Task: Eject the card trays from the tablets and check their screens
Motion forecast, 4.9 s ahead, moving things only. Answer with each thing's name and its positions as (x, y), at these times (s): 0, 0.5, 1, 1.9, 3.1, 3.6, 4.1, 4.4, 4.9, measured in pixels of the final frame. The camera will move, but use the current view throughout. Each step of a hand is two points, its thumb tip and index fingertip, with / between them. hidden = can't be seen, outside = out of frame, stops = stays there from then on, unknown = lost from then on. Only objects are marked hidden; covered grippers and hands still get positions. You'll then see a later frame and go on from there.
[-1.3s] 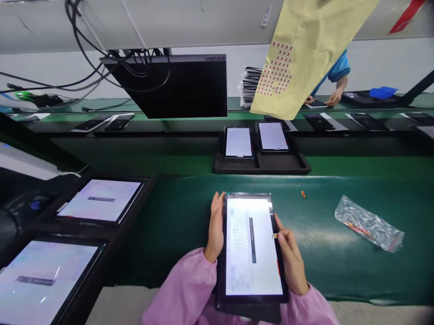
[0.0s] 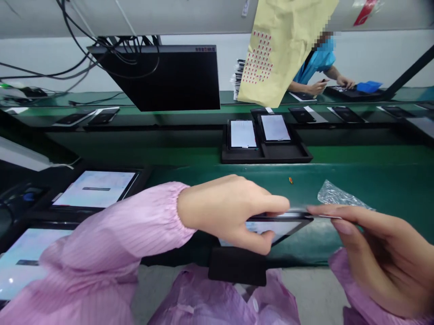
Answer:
tablet with black flip cover: (271, 229) (261, 231) (258, 232) (261, 233) (252, 229) (251, 227) (249, 214) (242, 208) (243, 210)
small white card strip with gold chip: hidden (271, 213) (262, 213) hidden hidden hidden hidden (297, 214) (297, 214)
left hand: (264, 231)/(263, 226) (258, 205)/(241, 205) (242, 203)/(229, 207) (236, 211)/(220, 222) (235, 195)/(223, 206) (235, 191)/(223, 200) (201, 166)/(233, 168) (213, 159)/(231, 162) (208, 160)/(228, 163)

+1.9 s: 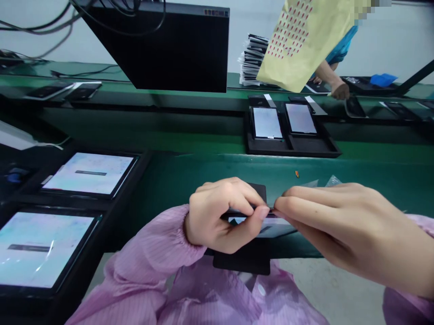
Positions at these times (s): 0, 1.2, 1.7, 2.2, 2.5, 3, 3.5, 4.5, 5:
tablet with black flip cover: (268, 226) (260, 221) (260, 218) (256, 205) (247, 198) (248, 199) (247, 201) (244, 230) (249, 196)
left hand: (265, 209)/(251, 223) (262, 191)/(251, 203) (260, 185)/(249, 196) (218, 155)/(250, 159) (223, 147)/(241, 152) (218, 148)/(239, 153) (214, 150)/(236, 156) (231, 181)/(219, 165) (237, 233)/(221, 194)
right hand: (292, 210)/(293, 228) (278, 197)/(277, 215) (274, 193)/(278, 203) unknown

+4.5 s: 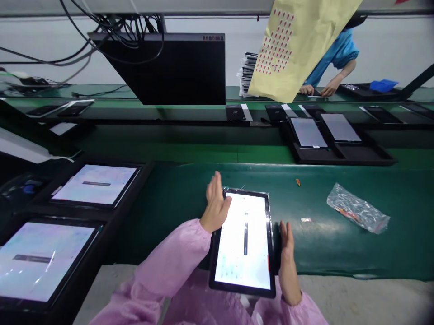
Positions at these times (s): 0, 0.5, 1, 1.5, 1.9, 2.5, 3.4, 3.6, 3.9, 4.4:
tablet with black flip cover: (244, 241) (250, 205) (239, 135) (256, 136) stops
black tablet with protective film: (96, 184) (96, 184) (96, 184) (100, 190) (251, 216) (259, 217) stops
black tablet with protective film: (39, 260) (39, 260) (39, 260) (38, 267) (189, 225) (198, 221) stops
black two-slot foam tray: (71, 213) (71, 213) (71, 213) (72, 225) (217, 226) (228, 221) stops
left hand: (227, 189)/(217, 174) (236, 244)/(220, 203) (194, 179)/(180, 162) outside (135, 259)/(141, 253) (213, 183)/(215, 181) (204, 213)/(215, 201) (206, 227)/(220, 215) (205, 231)/(218, 215) (200, 234)/(209, 215)

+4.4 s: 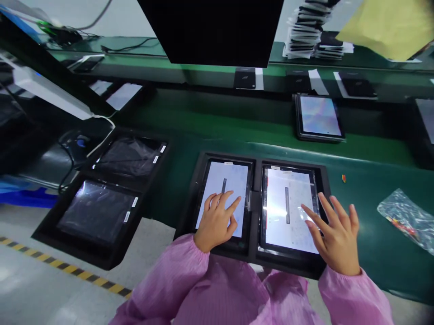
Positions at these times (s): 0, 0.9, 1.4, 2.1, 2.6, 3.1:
left hand: (227, 213)/(237, 197) (200, 222)/(204, 206) (191, 243)/(199, 225) (206, 241)/(211, 223) (205, 240)/(211, 225) (181, 246)/(170, 234)
right hand: (307, 220)/(302, 207) (285, 222)/(278, 210) (290, 242)/(277, 236) (288, 242)/(276, 237) (287, 241)/(275, 239) (310, 174)/(305, 165)

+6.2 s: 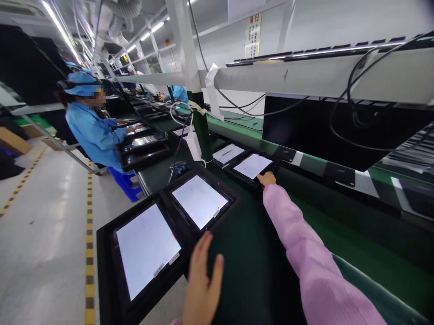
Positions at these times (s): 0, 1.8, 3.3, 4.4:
black tablet with protective film: (229, 153) outside outside outside
black tablet with protective film: (253, 165) outside stops
black two-slot foam tray: (240, 162) outside stops
left hand: (217, 258)/(209, 241) (350, 303)/(339, 300) outside outside

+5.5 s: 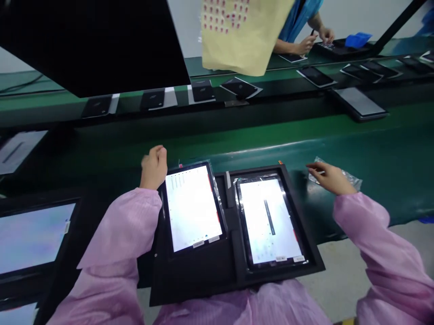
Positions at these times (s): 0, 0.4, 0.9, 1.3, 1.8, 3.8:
black tablet with protective film: (193, 207) (204, 196) stops
black tablet with protective film: (269, 221) (269, 221) (270, 220) (274, 221) (283, 226) (336, 256)
small orange tool: (280, 162) (280, 160) (315, 183) (289, 223) (308, 234) hidden
left hand: (164, 149)/(169, 148) (244, 183)/(243, 182) (243, 178)/(243, 184) (246, 169)/(244, 180) (254, 169)/(249, 181) (332, 271)/(353, 266)
right hand: (308, 171)/(306, 170) (279, 163)/(279, 161) (317, 184)/(320, 183) (291, 228)/(288, 231) (312, 238)/(312, 243) unknown

